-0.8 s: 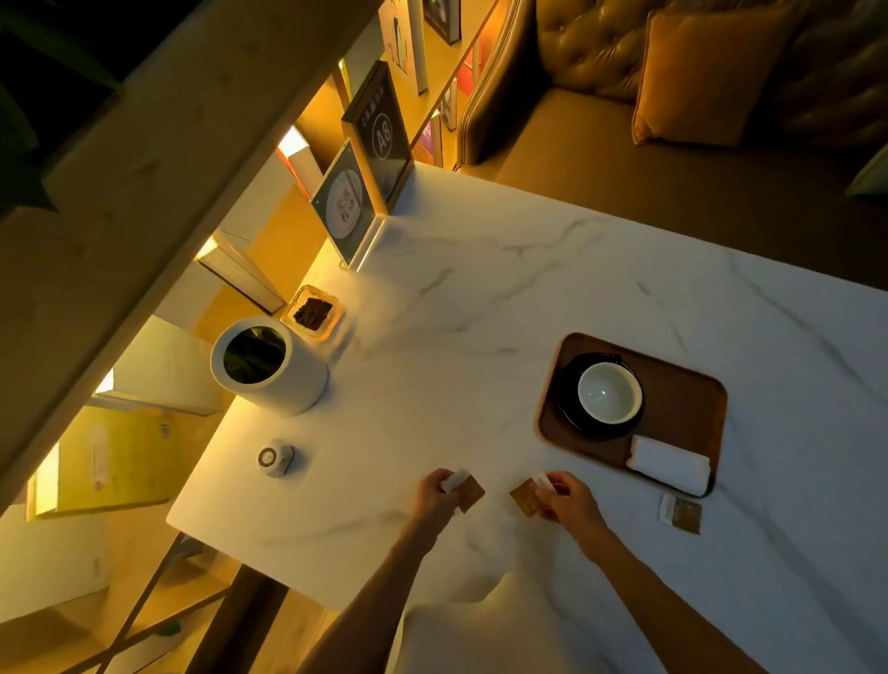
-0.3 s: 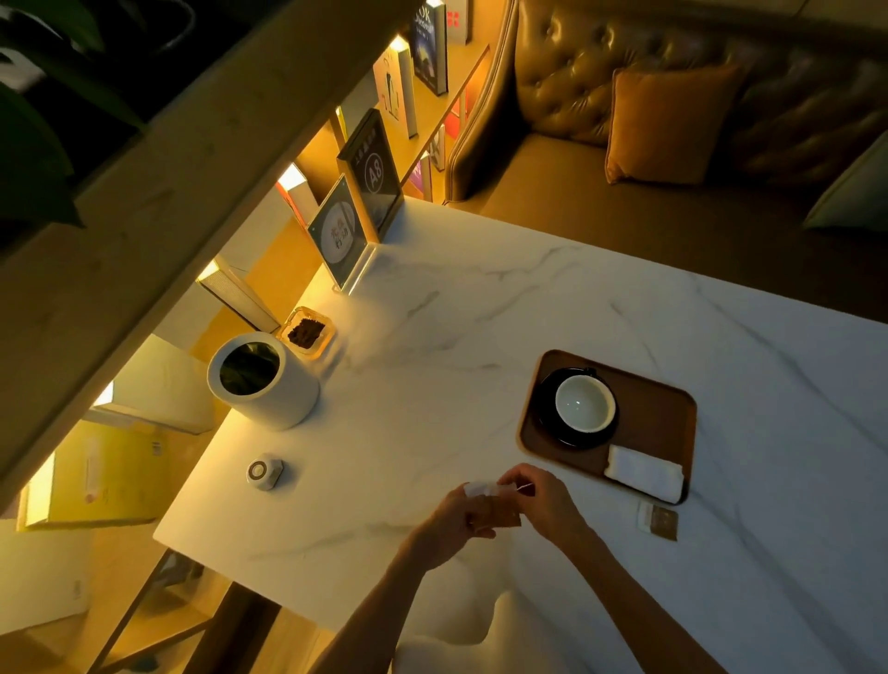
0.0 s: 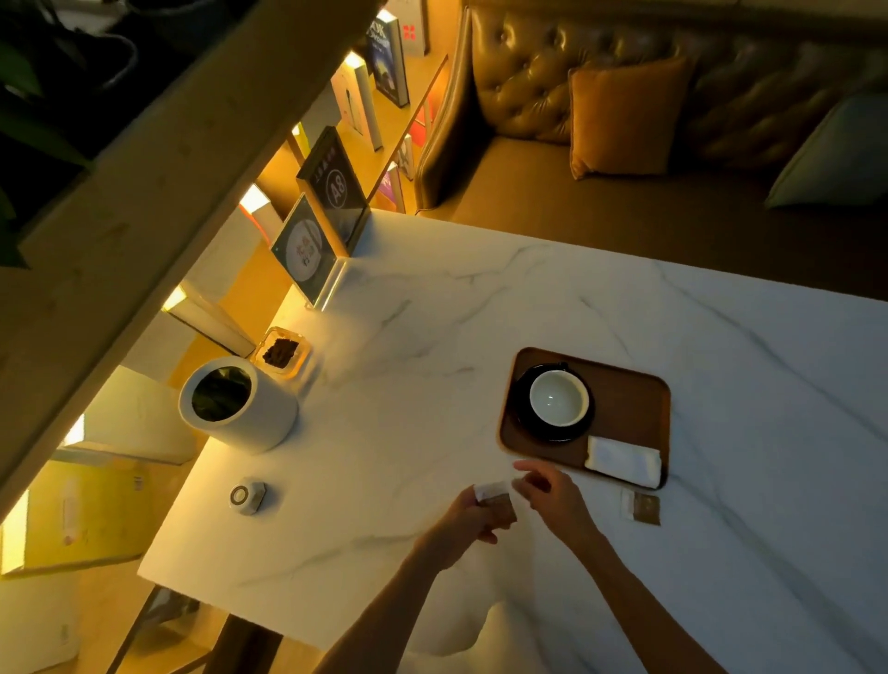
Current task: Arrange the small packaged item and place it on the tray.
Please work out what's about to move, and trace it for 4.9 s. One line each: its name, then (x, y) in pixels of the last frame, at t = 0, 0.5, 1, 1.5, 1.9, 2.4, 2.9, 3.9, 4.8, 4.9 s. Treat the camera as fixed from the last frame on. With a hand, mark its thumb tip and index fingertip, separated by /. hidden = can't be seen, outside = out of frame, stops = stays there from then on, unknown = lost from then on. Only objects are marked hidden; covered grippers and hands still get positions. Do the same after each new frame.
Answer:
brown and white packet: (494, 502) (509, 490) (500, 497) (471, 506) (427, 536) (451, 500) (455, 470) (459, 474) (602, 449) (618, 430)
brown and white packet: (497, 506) (509, 491) (502, 498) hidden hidden hidden hidden hidden hidden hidden
brown and white packet: (641, 507) (647, 500) (586, 501) (480, 514) (430, 544) (451, 500) (454, 469) (458, 477) (603, 449) (619, 429)
left hand: (510, 509)/(516, 505) (521, 498)/(518, 489) (506, 496)/(505, 492) (490, 516)/(494, 521) (436, 537)/(444, 531) (437, 498)/(443, 490) (441, 470)/(446, 460) (441, 469)/(444, 472) (578, 434)/(580, 437) (596, 414)/(597, 417)
right hand: (516, 482)/(515, 469) (644, 497)/(649, 496) (591, 497)/(597, 502) (479, 509)/(486, 506) (442, 550)/(441, 539) (458, 503)/(464, 494) (471, 467)/(466, 465) (461, 474)/(466, 463) (622, 448)/(618, 441) (640, 431)/(636, 420)

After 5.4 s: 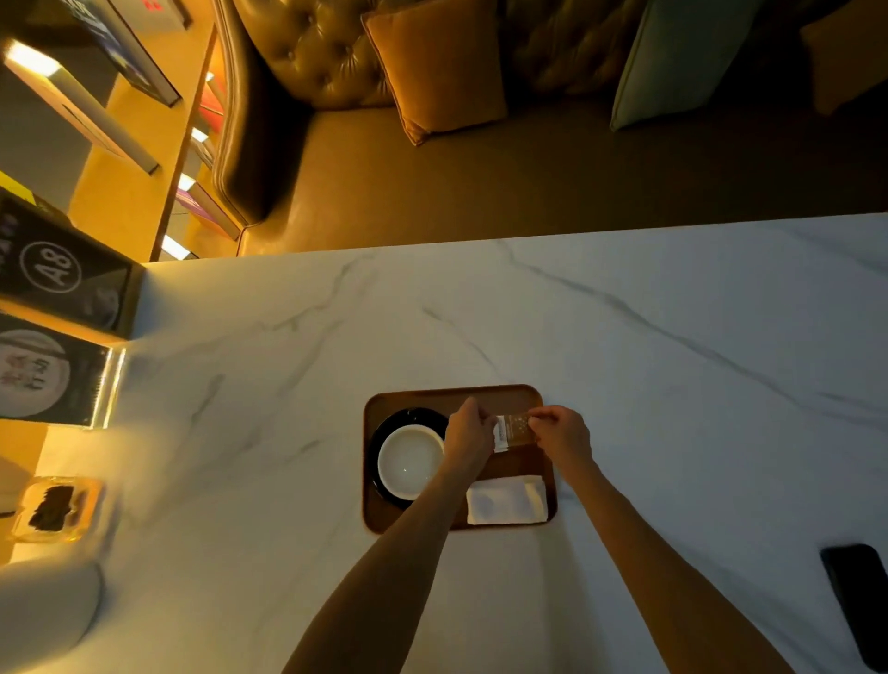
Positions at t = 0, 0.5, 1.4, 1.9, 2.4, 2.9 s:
left hand: (491, 418)/(487, 419) (486, 427)/(482, 426) (490, 443)/(491, 437) (495, 446)/(494, 434) (506, 448)/(492, 429) (499, 455)/(501, 438)
right hand: (534, 420)/(531, 414) (530, 424)/(529, 414) (520, 448)/(523, 418) (513, 454)/(524, 417) stops

